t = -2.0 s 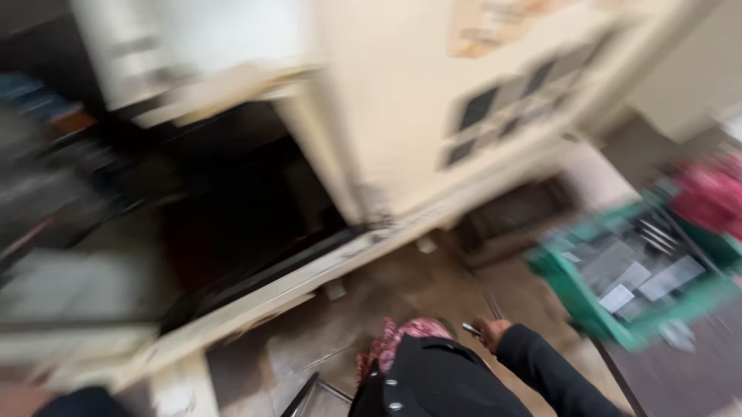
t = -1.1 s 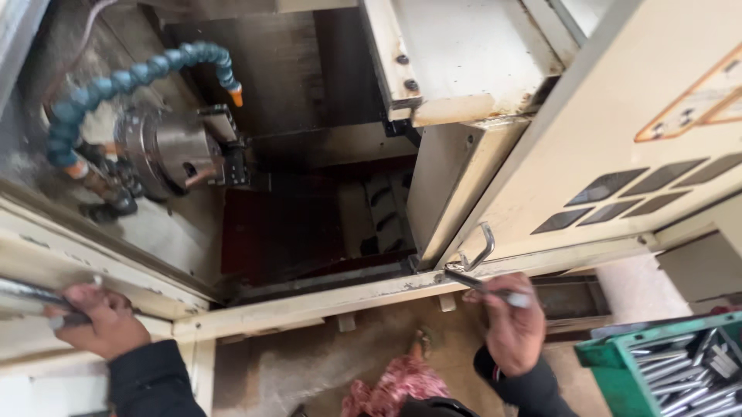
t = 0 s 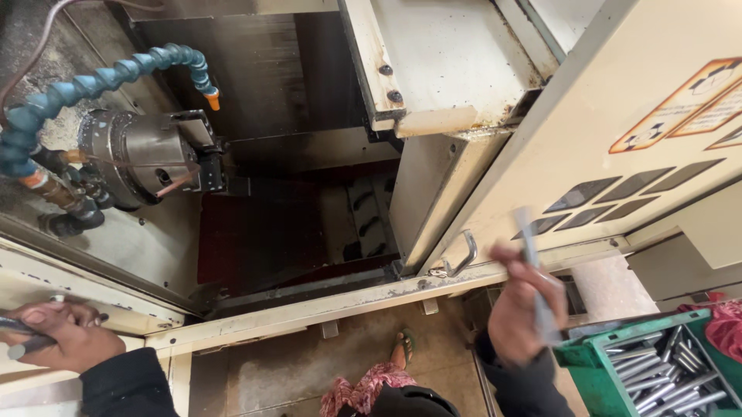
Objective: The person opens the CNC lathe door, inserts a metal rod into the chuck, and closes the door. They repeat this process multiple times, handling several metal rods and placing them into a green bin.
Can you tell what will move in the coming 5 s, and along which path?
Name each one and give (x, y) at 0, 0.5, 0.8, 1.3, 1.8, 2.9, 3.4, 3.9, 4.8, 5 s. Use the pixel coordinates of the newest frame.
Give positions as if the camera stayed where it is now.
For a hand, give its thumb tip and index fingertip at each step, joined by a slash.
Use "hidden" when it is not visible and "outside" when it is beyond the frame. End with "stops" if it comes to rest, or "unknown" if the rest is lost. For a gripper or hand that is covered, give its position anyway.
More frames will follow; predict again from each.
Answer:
cream sliding lathe door with long handle: (64, 292) (62, 295) (73, 296) (41, 299) (12, 292) (12, 292) (6, 290) outside (4, 280) outside
cream sliding lathe door with orange label: (609, 156) (608, 153) (608, 155) (595, 153) (575, 172) (561, 182) (560, 175) (567, 176) (612, 185) (497, 237)
steel rod: (536, 276) (484, 236) (483, 241) (486, 239) (487, 239) (490, 244) (490, 242) (503, 238) (572, 239) (423, 314)
steel rod: (52, 336) (52, 338) (56, 343) (54, 343) (52, 341) (56, 344) (57, 342) (52, 343) (61, 334) (68, 325)
left hand: (37, 315)/(50, 316) (41, 314)/(58, 316) (36, 326)/(62, 324) (36, 325)/(55, 320) (25, 316)/(50, 317) (29, 321)/(54, 321) (31, 319)/(57, 318) (33, 320)/(58, 318) (46, 310)/(65, 308) (51, 303)/(61, 306)
right hand: (529, 286)/(518, 270) (459, 235)/(460, 233) (464, 236)/(465, 234) (466, 232)/(467, 232) (468, 228)/(470, 229) (468, 234)/(475, 238) (467, 232)/(475, 236) (484, 228)/(487, 230) (570, 239)/(557, 239) (421, 303)/(408, 302)

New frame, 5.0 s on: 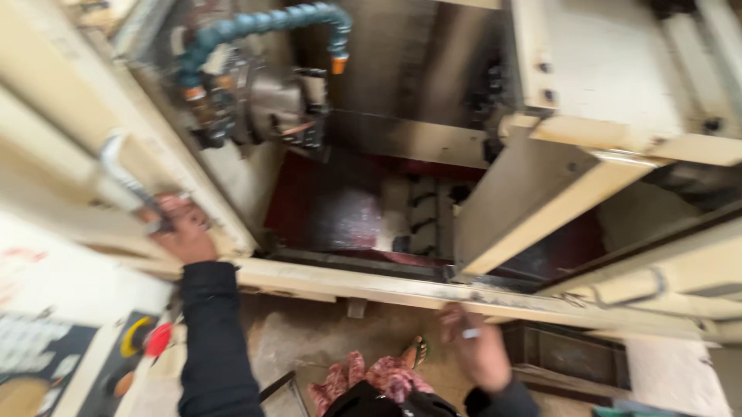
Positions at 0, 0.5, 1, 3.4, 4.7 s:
cream sliding lathe door with long handle: (116, 156) (56, 126) (113, 168) hidden (65, 136)
steel rod: (467, 327) (355, 256) (376, 316) (402, 229) (328, 120)
steel rod: (172, 224) (172, 229) (165, 245) hidden (180, 242)
left hand: (167, 200)/(170, 206) (177, 213)/(184, 217) (162, 222)/(171, 226) (193, 250)/(194, 249) (175, 217)/(184, 221)
right hand: (469, 315)/(455, 310) (356, 251)/(355, 243) (382, 307)/(378, 305) (396, 221)/(402, 215) (325, 124)/(353, 105)

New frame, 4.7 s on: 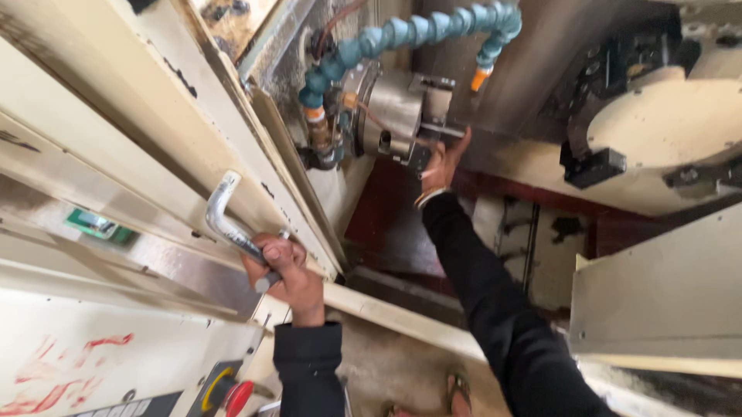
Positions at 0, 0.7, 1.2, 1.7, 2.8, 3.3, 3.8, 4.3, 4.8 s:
cream sliding lathe door with long handle: (174, 151) (198, 185) (168, 156) (266, 223) hidden hidden hidden hidden hidden
steel rod: (274, 276) (267, 284) (269, 271) (515, 389) outside outside outside outside hidden
left hand: (273, 249)/(279, 247) (269, 250)/(268, 254) (265, 241)/(270, 242) (527, 369)/(519, 350) outside (685, 386)/(685, 373) (468, 333)/(464, 324) (469, 335)/(469, 329) (455, 351)/(449, 340)
right hand: (437, 135)/(475, 114) (422, 135)/(481, 114) (425, 139)/(467, 123) outside/(525, 380) outside outside outside outside outside

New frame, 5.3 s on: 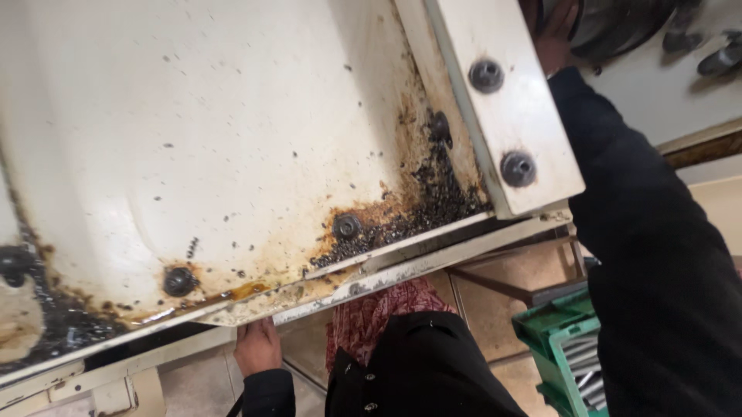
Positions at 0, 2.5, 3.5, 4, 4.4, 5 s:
cream sliding lathe door with long handle: hidden outside (79, 318) (217, 270) stops
cream sliding lathe door with orange label: (716, 197) hidden (509, 140) (447, 195) stops
steel rod: hidden outside (127, 398) (233, 340) outside outside
left hand: (267, 318)/(261, 310) outside (148, 371)/(161, 359) (212, 296)/(219, 289) (280, 408)/(292, 397) outside
right hand: (524, 9)/outside (442, 182)/(431, 178) (375, 266)/(362, 251) (556, 397)/(562, 381) (601, 400)/(602, 385) (591, 396)/(585, 382)

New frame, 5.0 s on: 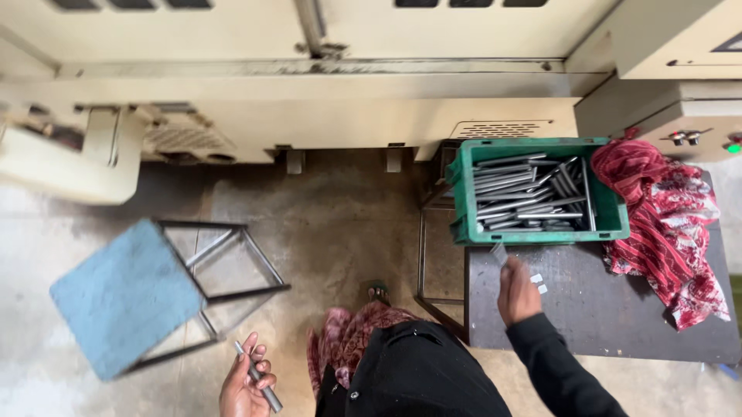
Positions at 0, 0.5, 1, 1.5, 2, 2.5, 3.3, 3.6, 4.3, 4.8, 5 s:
steel rod: (257, 375) outside outside outside outside outside outside outside outside hidden hidden
steel rod: (502, 257) (328, 352) outside outside outside outside outside outside outside outside outside
left hand: (243, 357)/(253, 340) outside outside outside outside outside outside outside outside outside outside
right hand: (500, 273)/(500, 263) (344, 365)/(340, 362) outside outside outside outside outside outside outside outside outside

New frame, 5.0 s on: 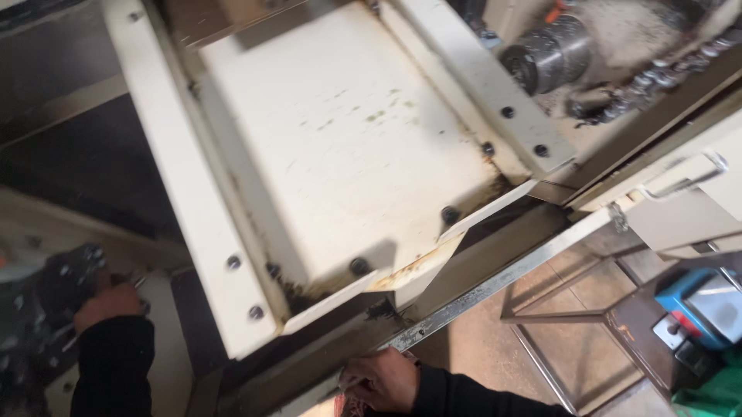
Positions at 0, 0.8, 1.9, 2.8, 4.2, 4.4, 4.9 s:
steel rod: hidden hidden hidden hidden (514, 263) (520, 249) (551, 246)
steel rod: (354, 382) (268, 295) (122, 272) (122, 272) hidden hidden hidden
steel rod: (137, 281) (249, 370) (216, 414) (218, 414) (529, 284) (520, 226) (507, 108)
left hand: (130, 295)/(128, 298) (262, 374)/(258, 354) (252, 399)/(240, 382) (254, 396)/(243, 380) (469, 286)/(474, 274) (469, 213)/(480, 213) (482, 89)/(483, 87)
right hand: (353, 392)/(349, 383) (290, 276)/(284, 273) (139, 288)/(134, 240) (121, 297)/(133, 243) (530, 238)/(515, 241) (546, 230)/(532, 234) (557, 249)/(542, 235)

